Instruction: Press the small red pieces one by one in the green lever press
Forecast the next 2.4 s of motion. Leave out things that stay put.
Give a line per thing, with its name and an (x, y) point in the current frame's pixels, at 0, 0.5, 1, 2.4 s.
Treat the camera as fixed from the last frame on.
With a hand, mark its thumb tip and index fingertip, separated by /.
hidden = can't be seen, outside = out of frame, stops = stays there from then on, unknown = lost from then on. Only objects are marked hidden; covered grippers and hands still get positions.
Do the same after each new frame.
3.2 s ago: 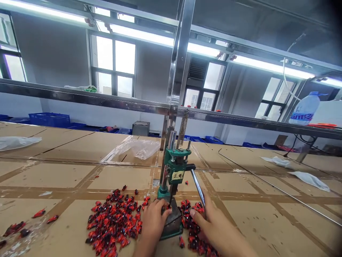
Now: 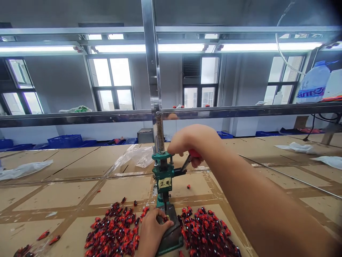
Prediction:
metal press lever with red grip: hidden (187, 157) (186, 157) (186, 195)
left hand: (169, 221)/(165, 219) (169, 220)/(164, 205) (168, 222)/(166, 213) (167, 221)/(165, 218)

